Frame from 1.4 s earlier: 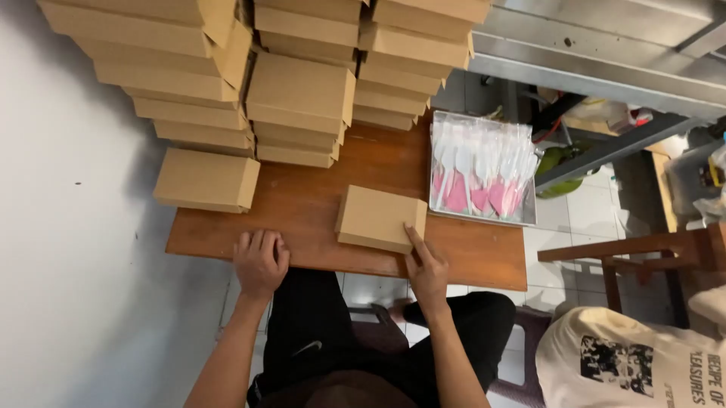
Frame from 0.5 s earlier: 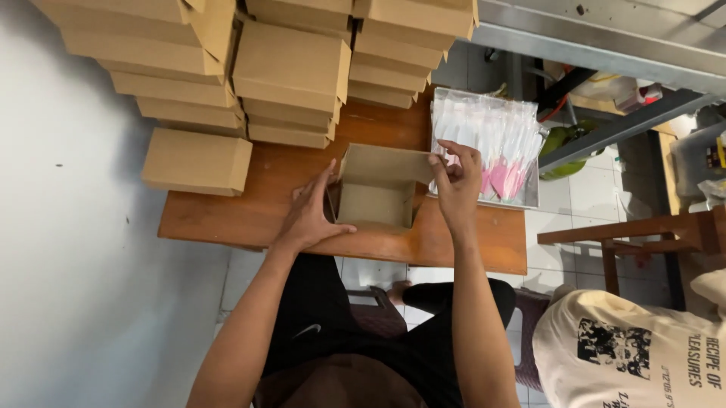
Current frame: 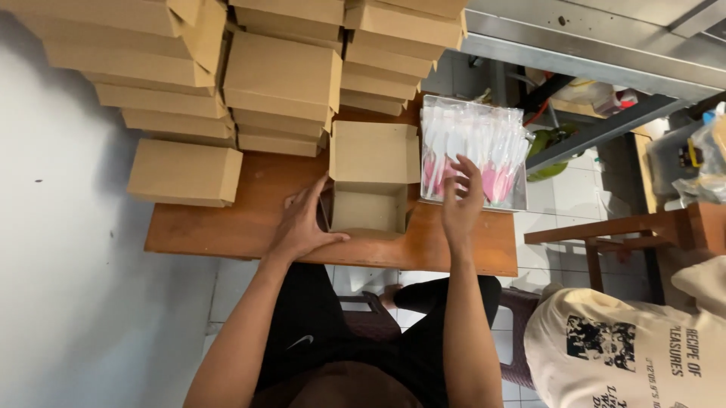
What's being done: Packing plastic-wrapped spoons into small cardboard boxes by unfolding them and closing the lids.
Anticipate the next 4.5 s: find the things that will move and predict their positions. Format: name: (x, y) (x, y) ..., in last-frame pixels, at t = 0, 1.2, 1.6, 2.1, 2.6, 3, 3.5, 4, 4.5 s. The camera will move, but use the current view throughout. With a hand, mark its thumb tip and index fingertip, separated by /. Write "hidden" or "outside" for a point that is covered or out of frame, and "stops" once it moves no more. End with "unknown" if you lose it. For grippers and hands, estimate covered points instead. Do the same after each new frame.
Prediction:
plastic-wrapped white spoon with pink napkin: hidden (468, 168) (392, 188) (367, 203) (355, 198) (361, 199) (354, 201) (350, 201) (370, 209)
right hand: (450, 174)/(460, 155) (457, 187)/(461, 179) (394, 200)/(400, 190) (381, 221)/(380, 210) (357, 206)/(359, 189) (360, 197)/(354, 173) (353, 194)/(353, 180) (356, 203)/(357, 191) (427, 237)/(435, 239)

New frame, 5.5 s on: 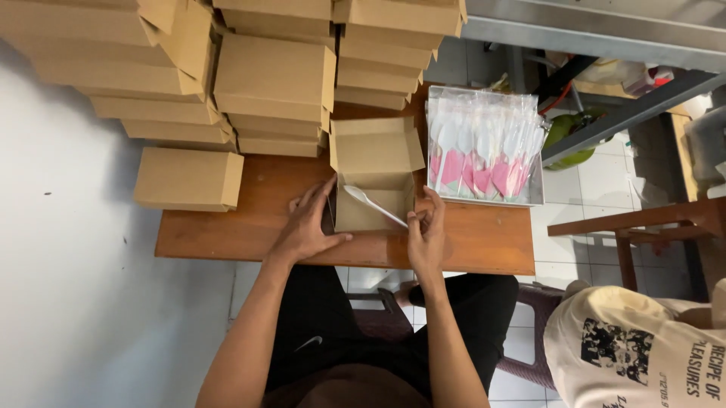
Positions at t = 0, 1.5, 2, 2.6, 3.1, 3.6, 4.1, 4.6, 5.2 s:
small brown cardboard box: (375, 178) (381, 181) (376, 211) (373, 209) (369, 198) (359, 201) (363, 202) (359, 203) (353, 203)
left hand: (351, 241)/(335, 176) (345, 184)/(338, 170) (345, 198)/(349, 167) (342, 227)/(329, 181) (334, 208)/(324, 188) (322, 205)/(322, 185) (343, 217)/(324, 184) (318, 209)/(326, 205) (311, 220)/(327, 192)
right hand: (415, 214)/(427, 190) (417, 204)/(429, 189) (409, 211)/(412, 191) (427, 225)/(414, 195) (399, 213)/(407, 195) (375, 244)/(397, 203) (367, 250)/(390, 202) (380, 239)/(391, 199) (381, 236)/(386, 198)

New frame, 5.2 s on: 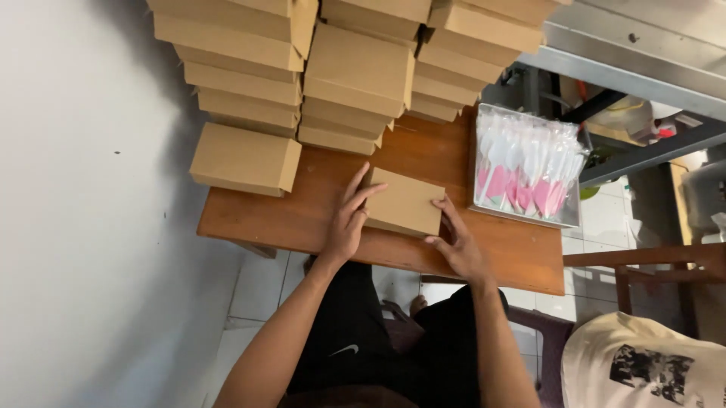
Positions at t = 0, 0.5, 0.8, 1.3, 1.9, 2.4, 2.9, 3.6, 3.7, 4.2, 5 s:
small brown cardboard box: (404, 203) (401, 211) (401, 209) (395, 200) (400, 196) (401, 200) (287, 175) (236, 137) (237, 137) (239, 146) (239, 146)
left hand: (365, 213)/(386, 188) (373, 231)/(372, 199) (371, 229)/(373, 200) (370, 209)/(371, 178) (372, 202)/(366, 179) (357, 206)/(358, 198) (229, 197)/(230, 192) (178, 156)/(170, 149) (173, 155)/(162, 146) (333, 239)/(334, 233) (410, 123)/(383, 80)
right hand: (423, 239)/(432, 202) (428, 250)/(433, 210) (423, 246)/(426, 210) (410, 240)/(420, 207) (413, 238)/(430, 203) (413, 238)/(429, 205) (315, 223)/(345, 162) (265, 177)/(290, 138) (266, 182)/(295, 139) (416, 227)/(422, 211) (435, 226)/(430, 221)

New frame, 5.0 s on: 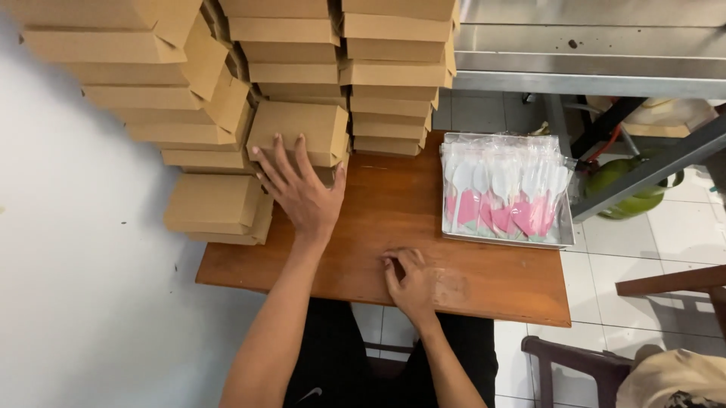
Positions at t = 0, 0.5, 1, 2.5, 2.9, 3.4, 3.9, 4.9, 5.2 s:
small brown cardboard box: (297, 133) (304, 137) (307, 136) (382, 229) (381, 231) (383, 234) (383, 243) stops
left hand: (341, 167)/(299, 138) (344, 170)/(312, 146) (343, 167)/(313, 143) (354, 248)/(345, 211) (351, 253)/(345, 218) (343, 242)/(347, 224) (356, 260)/(347, 241) (365, 279)/(364, 241) (362, 274)/(364, 240)
right hand: (388, 259)/(381, 254) (389, 259)/(382, 255) (387, 261)/(380, 259) (409, 252)/(408, 229) (410, 257)/(414, 227) (415, 257)/(420, 229) (410, 272)/(418, 244) stops

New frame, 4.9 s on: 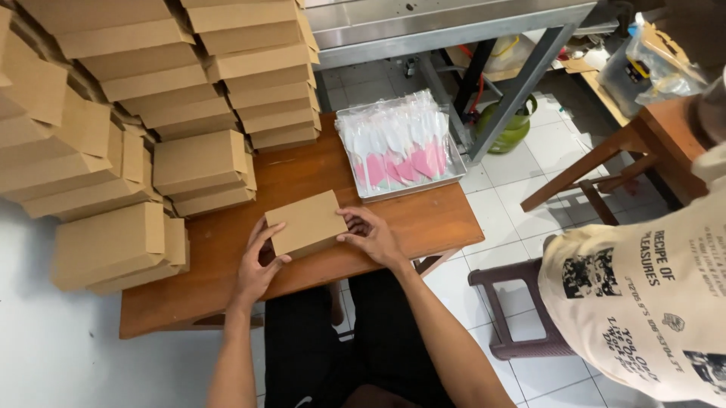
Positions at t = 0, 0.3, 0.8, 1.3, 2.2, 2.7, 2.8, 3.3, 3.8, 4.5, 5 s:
left hand: (293, 257)/(283, 224) (289, 253)/(282, 223) (287, 255)/(280, 225) (284, 253)/(276, 223) (283, 259)/(272, 225) (281, 259)/(269, 226) (281, 257)/(270, 225) (285, 259)/(264, 209) (283, 255)/(250, 198) (283, 261)/(243, 202) (286, 262)/(242, 203)
right hand: (338, 240)/(341, 210) (337, 241)/(341, 210) (337, 239)/(340, 209) (337, 238)/(339, 209) (330, 246)/(328, 219) (332, 249)/(327, 219) (331, 251)/(327, 218) (330, 251)/(327, 220) (330, 249)/(319, 217) (334, 162)/(330, 153) (351, 190)/(334, 162)

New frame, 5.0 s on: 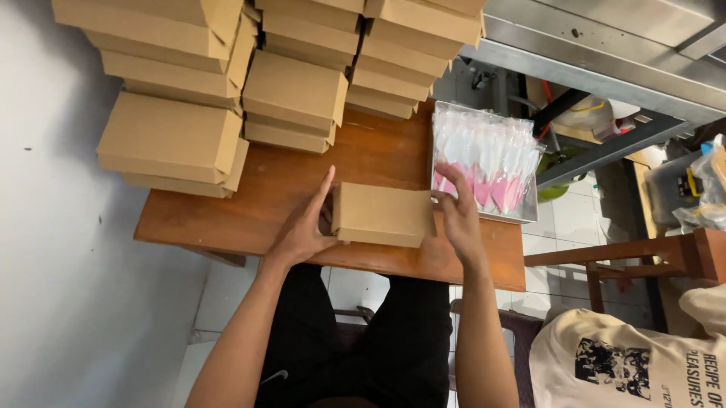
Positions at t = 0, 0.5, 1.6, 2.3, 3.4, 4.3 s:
small brown cardboard box: (382, 215) (383, 216) (374, 198) (380, 196) (375, 193) (372, 192)
plastic-wrapped white spoon with pink napkin: hidden hidden hidden hidden (449, 163) (364, 213)
right hand: (446, 200)/(442, 165) (416, 225)/(414, 197) (374, 191)/(374, 191) (438, 182)/(453, 184) (428, 178)/(443, 172) (382, 227)/(380, 223)

